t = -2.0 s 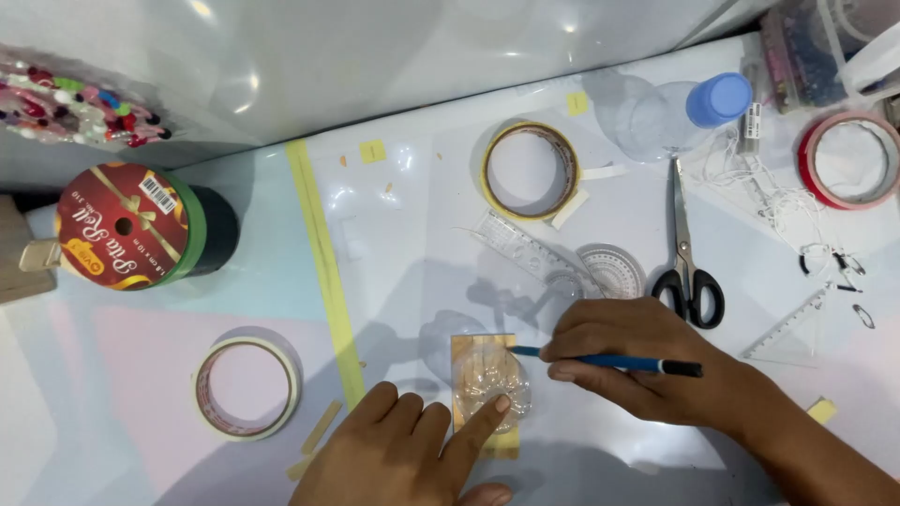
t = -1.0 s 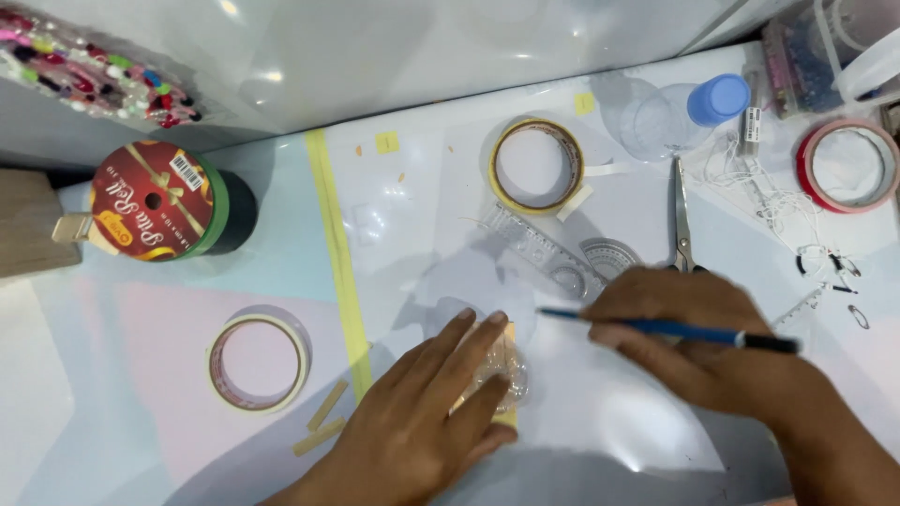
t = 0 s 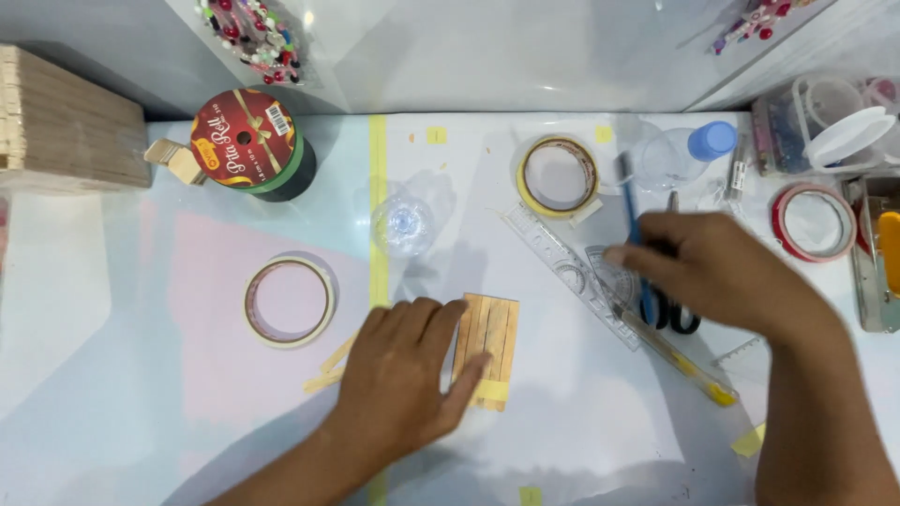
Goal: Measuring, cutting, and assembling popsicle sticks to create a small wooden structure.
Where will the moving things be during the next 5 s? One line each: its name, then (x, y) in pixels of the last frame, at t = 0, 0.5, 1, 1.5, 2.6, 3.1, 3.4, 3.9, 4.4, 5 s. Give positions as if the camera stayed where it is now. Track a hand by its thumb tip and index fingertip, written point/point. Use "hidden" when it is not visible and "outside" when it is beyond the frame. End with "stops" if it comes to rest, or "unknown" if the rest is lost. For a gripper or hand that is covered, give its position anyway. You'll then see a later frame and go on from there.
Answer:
blue pencil: (637, 246) (606, 254) (690, 252) (734, 260) stops
taped popsicle stick panel: (485, 351) (501, 336) (497, 344) (484, 302) (477, 301) (452, 304) (452, 309) (464, 313) stops
black-handled scissors: (675, 288) (675, 288) (675, 288) (679, 277) (603, 299) (544, 314) (528, 326) stops
left hand: (483, 355)/(462, 305) (511, 375)/(478, 305) (482, 384)/(492, 314) (506, 350)/(495, 323) (490, 293)/(470, 320) (463, 285)/(411, 324) (467, 292)/(426, 328) (477, 293)/(453, 326) (477, 293)/(454, 326) (477, 293)/(461, 325)
right hand: (614, 257)/(656, 280) (603, 285)/(637, 295) (684, 278)/(707, 291) (666, 310)/(691, 285) (585, 350)/(578, 304) (543, 377)/(518, 305) (534, 397)/(508, 323) (524, 393)/(506, 322) (522, 392)/(505, 321) (523, 381)/(508, 326)

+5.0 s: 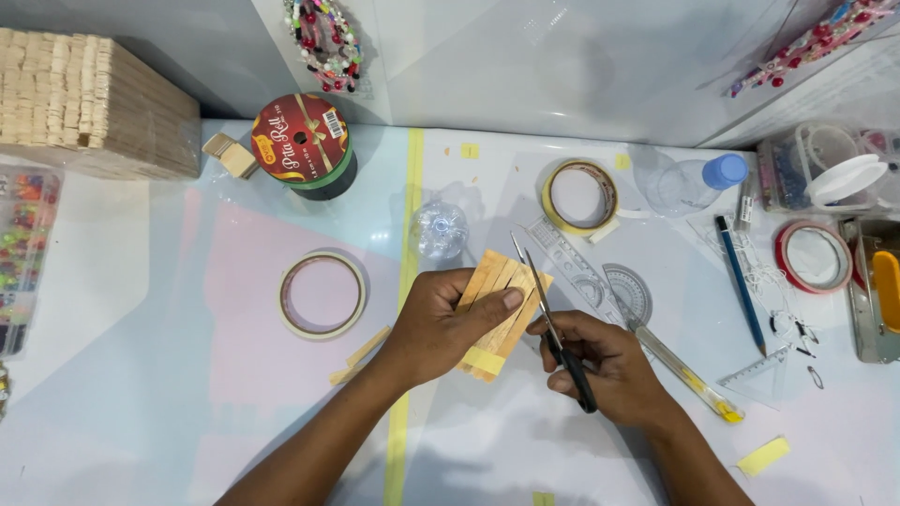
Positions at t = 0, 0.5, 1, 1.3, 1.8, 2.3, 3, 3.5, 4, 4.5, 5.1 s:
taped popsicle stick panel: (501, 315) (500, 316) (499, 319) (496, 321) (492, 329) (492, 330) (496, 335) (496, 335) (497, 337) (500, 344) (501, 346)
left hand: (515, 293)/(497, 323) (516, 293)/(485, 327) (513, 292)/(481, 321) (511, 291)/(462, 323) (510, 298)/(465, 329) (510, 301)/(450, 329) (514, 303)/(483, 337) (516, 304)/(504, 329) (518, 305)/(476, 337) (520, 314)/(468, 342) (524, 312)/(469, 340)

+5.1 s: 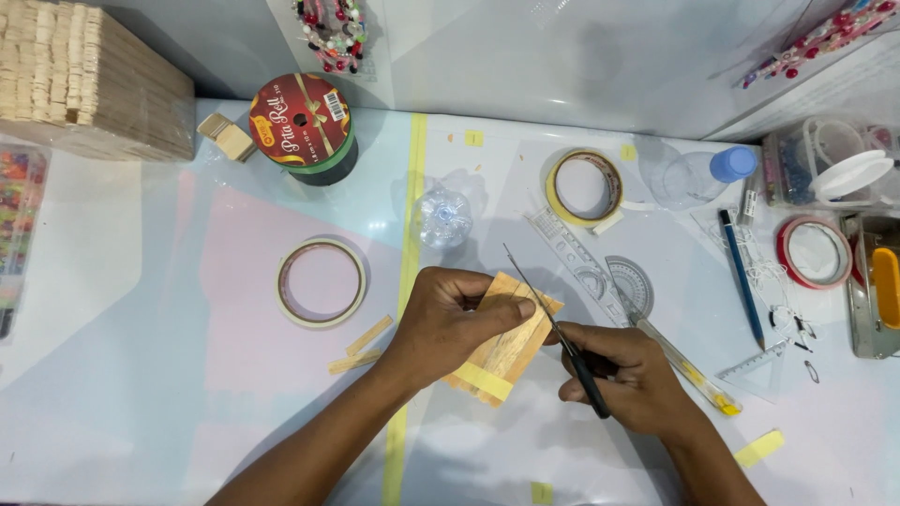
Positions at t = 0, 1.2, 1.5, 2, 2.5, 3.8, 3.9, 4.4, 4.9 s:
taped popsicle stick panel: (506, 339) (511, 347) (514, 353) (516, 357) (516, 359) (518, 368) stops
black-handled scissors: (558, 335) (564, 339) (567, 344) (567, 345) (570, 347) (577, 355) stops
left hand: (531, 305)/(474, 332) (540, 314)/(490, 342) (543, 324)/(486, 341) (548, 327)/(492, 348) (552, 330)/(487, 343) (554, 335)/(488, 348) (554, 335)/(486, 348) (555, 339)/(486, 348) (554, 333)/(495, 351)
right hand: (557, 391)/(542, 332) (563, 398)/(553, 330) (565, 401)/(549, 341) (568, 404)/(553, 342) (573, 408)/(560, 339) (583, 419)/(564, 348) (584, 418)/(564, 348) (590, 421)/(569, 356) (582, 417)/(565, 363)

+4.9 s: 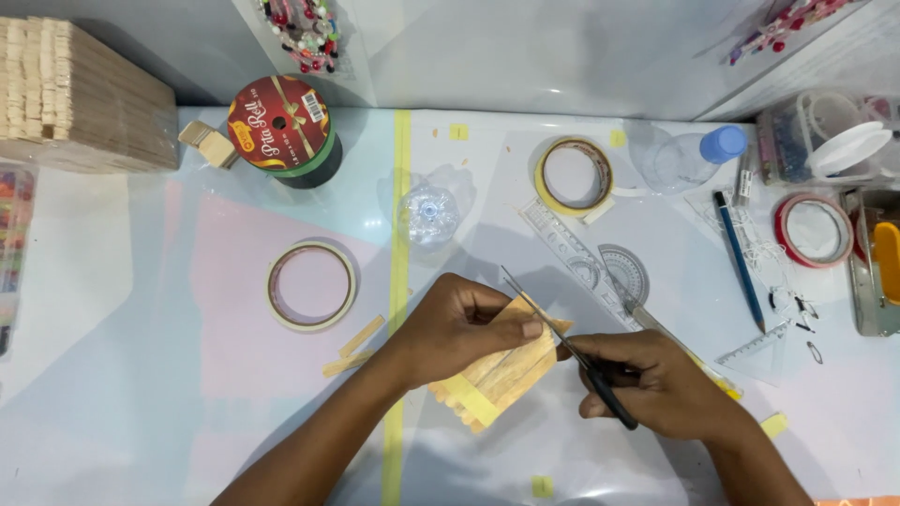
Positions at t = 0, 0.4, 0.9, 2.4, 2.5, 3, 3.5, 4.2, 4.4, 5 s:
taped popsicle stick panel: (499, 363) (518, 279) (511, 290) (492, 298) (493, 300) (496, 308) (500, 307) (508, 311) stops
black-handled scissors: (568, 346) (596, 303) (582, 321) (568, 333) (569, 333) (572, 343) (581, 347) (589, 354) stops
left hand: (541, 327)/(481, 348) (438, 271)/(495, 194) (566, 311)/(561, 317) (556, 298)/(542, 294) (556, 301)/(545, 302) (565, 306)/(541, 310) (566, 308)/(552, 303) (580, 315)/(565, 312) (581, 316)/(564, 313) (580, 322)/(561, 311)
right hand: (577, 410)/(558, 356) (574, 354)/(570, 305) (539, 380)/(545, 332) (543, 392)/(537, 330) (542, 389)/(538, 331) (554, 405)/(543, 333) (558, 403)/(547, 338) (579, 419)/(557, 352) (584, 419)/(556, 353) (574, 418)/(560, 354)

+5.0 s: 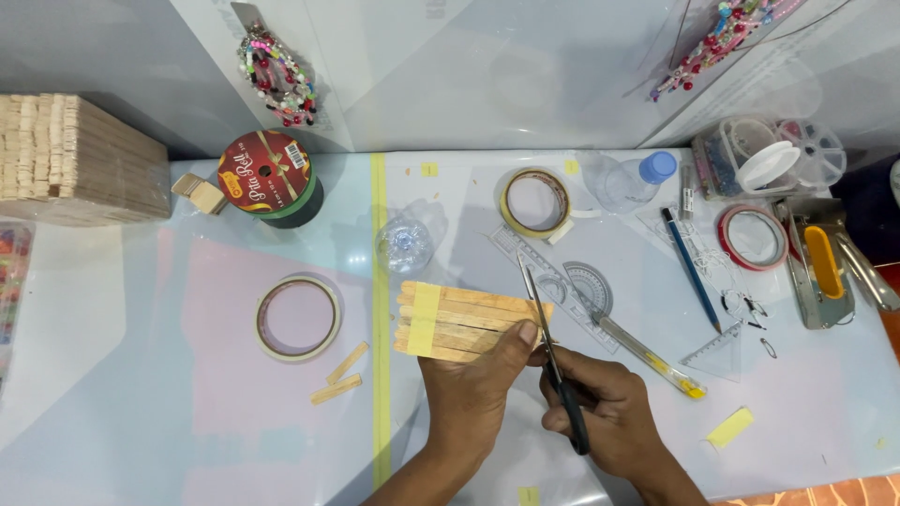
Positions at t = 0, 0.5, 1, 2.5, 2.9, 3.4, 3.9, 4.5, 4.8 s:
taped popsicle stick panel: (471, 323) (476, 323) (478, 326) (475, 322) (475, 320) (479, 318) (469, 309) (470, 297) (497, 300)
black-handled scissors: (551, 356) (558, 362) (559, 361) (551, 362) (552, 362) (554, 362) (560, 341) (573, 337) (600, 313)
left hand: (533, 324)/(518, 317) (537, 328)/(530, 316) (541, 334)/(530, 325) (527, 316)/(524, 317) (527, 317)/(522, 316) (532, 321)/(527, 319) (523, 313)/(515, 306) (495, 324)/(501, 308) (509, 331)/(499, 271)
right hand: (539, 415)/(526, 359) (557, 419)/(532, 360) (552, 420)/(533, 353) (535, 417)/(527, 349) (539, 417)/(531, 365) (544, 418)/(535, 361) (548, 383)/(546, 336) (561, 380)/(566, 332) (567, 354)/(583, 305)

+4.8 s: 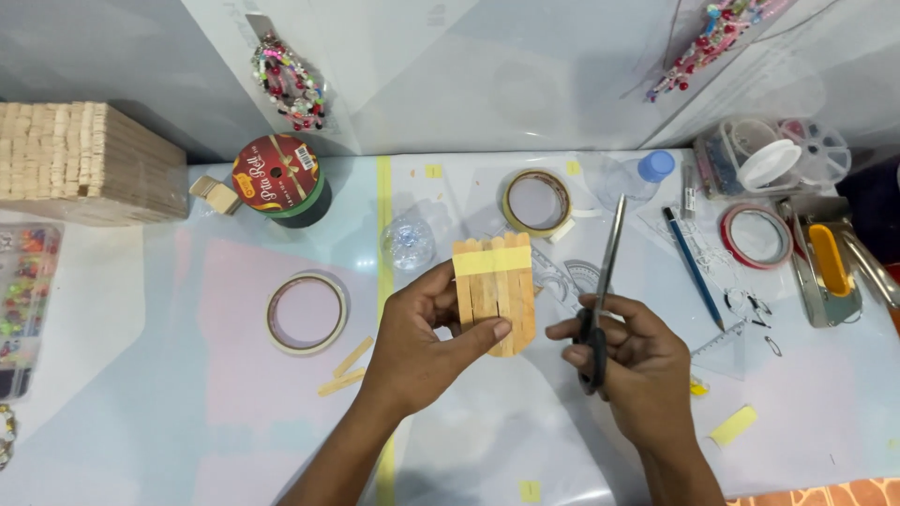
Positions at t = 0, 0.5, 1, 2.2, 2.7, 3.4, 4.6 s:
taped popsicle stick panel: (495, 294) (524, 288) (521, 286) (527, 294) (528, 292) (529, 295) (533, 304)
black-handled scissors: (598, 309) (587, 297) (578, 305) (557, 362) (559, 360) (561, 362) (565, 368)
left hand: (506, 323)/(498, 267) (488, 300)/(498, 257) (528, 321)/(532, 321) (532, 322)/(522, 349) (534, 321)/(517, 354) (531, 328)/(527, 346) (541, 334)/(523, 358)
right hand: (565, 349)/(581, 302) (550, 332)/(574, 289) (540, 333)/(566, 294) (549, 407)/(537, 362) (550, 406)/(538, 362) (549, 412)/(544, 367) (557, 422)/(546, 370)

